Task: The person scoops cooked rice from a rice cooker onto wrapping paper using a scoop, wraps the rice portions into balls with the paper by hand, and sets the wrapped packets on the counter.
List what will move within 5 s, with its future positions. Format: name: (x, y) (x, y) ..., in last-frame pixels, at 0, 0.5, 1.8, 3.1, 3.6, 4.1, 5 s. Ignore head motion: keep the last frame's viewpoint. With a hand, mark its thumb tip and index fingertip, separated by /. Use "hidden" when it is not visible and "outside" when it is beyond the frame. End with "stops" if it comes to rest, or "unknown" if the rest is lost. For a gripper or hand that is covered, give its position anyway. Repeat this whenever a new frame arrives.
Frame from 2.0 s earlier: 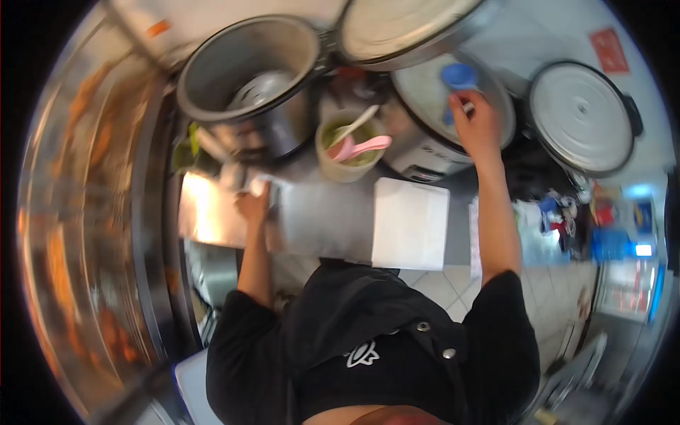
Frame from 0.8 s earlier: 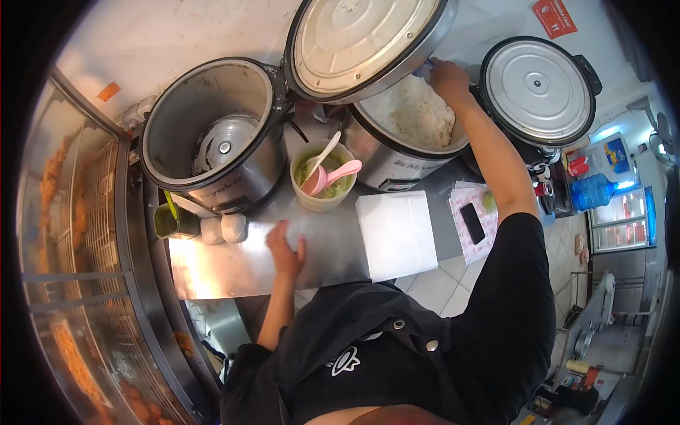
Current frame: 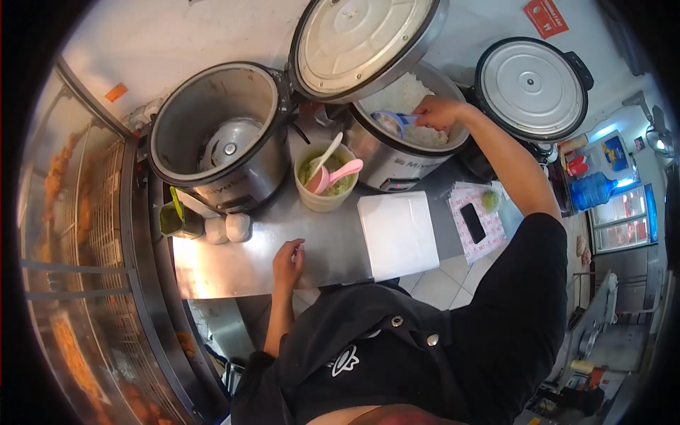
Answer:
blue plastic rice scoop: (393, 121) (419, 89) (434, 92) (404, 235) (469, 118) (461, 133) (461, 133)
portion of white rice: (388, 124) (403, 114) (429, 82) hidden (406, 236) stops
left hand: (300, 244)/(301, 238) (353, 213)/(355, 198) (377, 242)/(373, 223) (382, 267)/(375, 243) (390, 279)/(393, 266) (392, 274)/(390, 272) (386, 262)/(386, 257)
right hand: (418, 119)/(417, 120) (444, 104)/(441, 90) (459, 114)/(446, 117) (425, 249)/(419, 237) (498, 180)/(507, 165) (421, 270)/(420, 264) (428, 256)/(429, 250)

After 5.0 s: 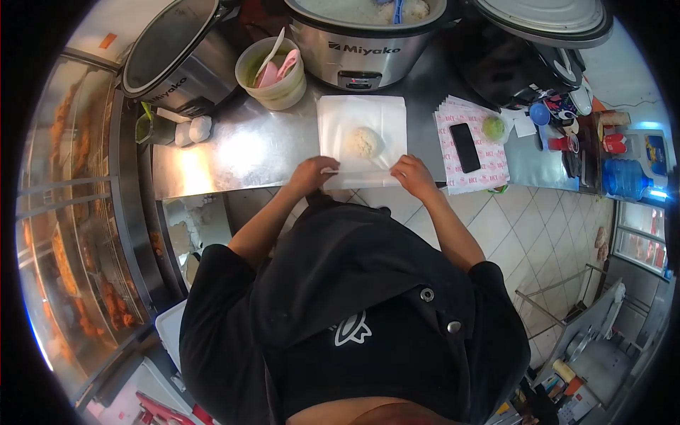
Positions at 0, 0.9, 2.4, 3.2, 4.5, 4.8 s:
white paper rice wrapper: (362, 140) (362, 136) (365, 145) (366, 141) (345, 113) (292, 120)
left hand: (335, 167)/(335, 162) (364, 163)/(366, 145) (356, 158)/(360, 140) (344, 135)/(345, 126) (322, 115)/(322, 112) (280, 121)/(282, 118)
right hand: (391, 170)/(393, 163) (387, 117)/(388, 104) (378, 147)/(371, 139) (385, 138)/(384, 130) (346, 116)/(347, 106) (308, 115)/(304, 107)

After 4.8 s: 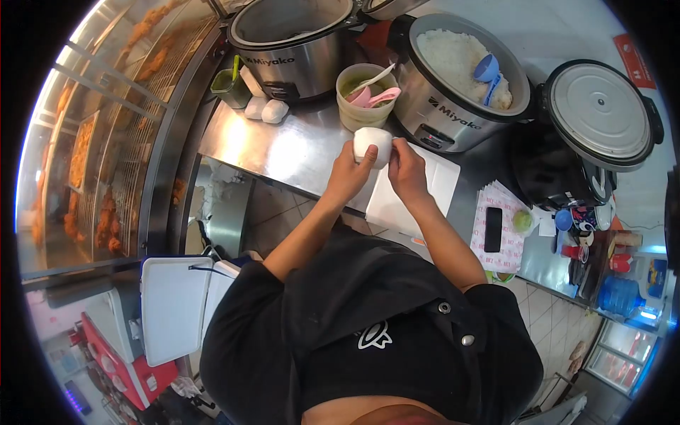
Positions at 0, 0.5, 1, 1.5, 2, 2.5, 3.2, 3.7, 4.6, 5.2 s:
blue plastic rice scoop: (489, 73) (489, 73) (487, 72) (510, 63) (467, 90) (464, 73) (453, 78) (449, 70) (438, 184) (413, 195)
white paper rice wrapper: (373, 147) (346, 161) (296, 128) (293, 117) stops
portion of white rice: hidden hidden hidden hidden hidden (443, 65) (441, 66) (440, 66) (429, 178) (421, 185)
left hand: (373, 143)/(370, 141) (333, 138)/(353, 144) (309, 125)/(294, 107) (316, 123)/(308, 102) (430, 125)/(429, 90) (426, 127)/(429, 89) (421, 109)/(417, 81) (420, 110)/(418, 83) (383, 202)/(388, 177) unknown
right hand: (394, 149)/(395, 142) (361, 157)/(374, 129) (495, 86)/(498, 89) (525, 69)/(528, 69) (488, 88)/(495, 88) (484, 75)/(485, 84) (473, 75)/(476, 73) (472, 67)/(479, 76) (446, 203)/(448, 193) (437, 217)/(427, 196)

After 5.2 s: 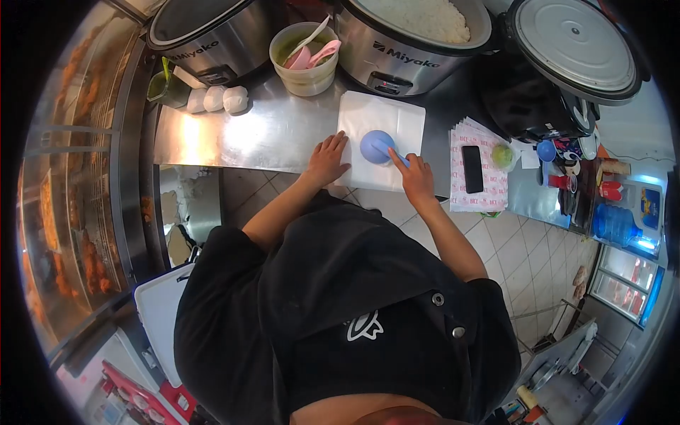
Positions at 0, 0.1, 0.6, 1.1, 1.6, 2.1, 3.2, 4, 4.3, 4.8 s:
blue plastic rice scoop: (379, 148) (383, 147) (393, 159) (381, 147) (386, 141) (449, 15) stops
right hand: (409, 167)/(392, 147) (411, 167)/(395, 148) (414, 180)/(407, 164) (405, 167)/(393, 145) (405, 167)/(405, 145) (443, 106)/(452, 94) (404, 184)/(404, 176) (405, 168)/(406, 166) (408, 160)/(412, 164) (395, 120)/(398, 109)

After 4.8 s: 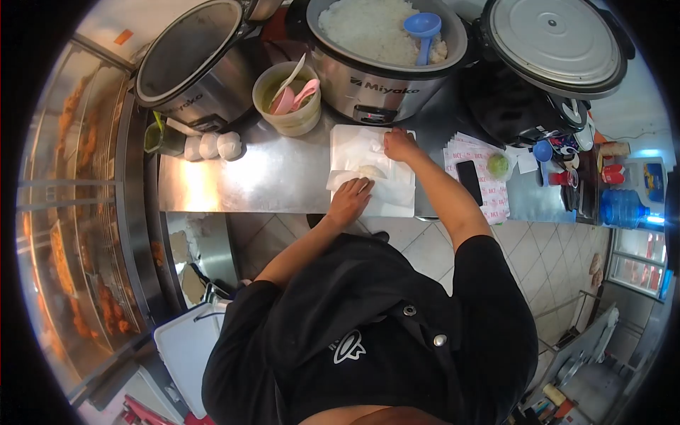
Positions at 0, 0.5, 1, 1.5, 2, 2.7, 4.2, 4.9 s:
white paper rice wrapper: (371, 170) (371, 170) (371, 170) (370, 172) (370, 180) (373, 174) (329, 181) (260, 157)
left hand: (369, 195)/(373, 180) (370, 198)/(373, 181) (369, 194)/(373, 179) (368, 193)/(373, 179) (361, 192)/(365, 174) (355, 174)/(355, 164) (307, 159)/(339, 166) (271, 163)/(259, 141)
right hand: (386, 148)/(388, 135) (392, 153)/(390, 135) (401, 159)/(395, 142) (379, 163)/(377, 158) (375, 193)/(375, 177) (390, 178)/(393, 171) (339, 178)/(340, 152) (333, 315)/(319, 304)

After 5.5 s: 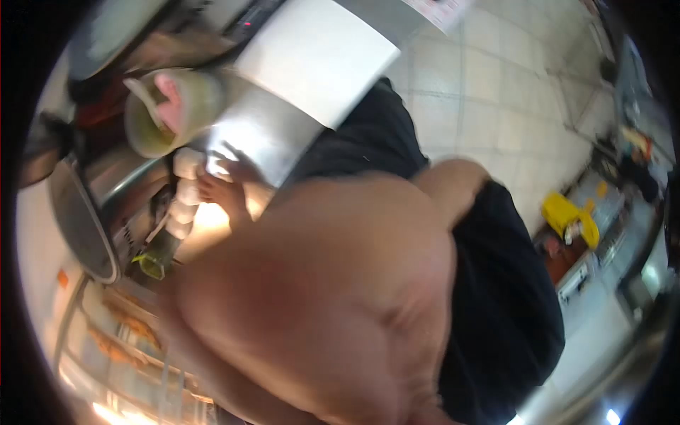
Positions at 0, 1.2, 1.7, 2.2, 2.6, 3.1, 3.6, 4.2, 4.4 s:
blue plastic rice scoop: hidden hidden hidden (104, 22) hidden (113, 29) hidden outside (308, 17)
portion of white rice: hidden hidden hidden (118, 21) (136, 3) (127, 28) (96, 35) outside (294, 30)
left hand: (231, 157)/(203, 160) (200, 179)/(191, 173) (84, 105)/(75, 105) (89, 102)/(72, 112) (90, 102)/(74, 111) (98, 95)/(78, 107) (98, 113)/(72, 127) (316, 103)/(282, 92) (318, 103)/(285, 93)

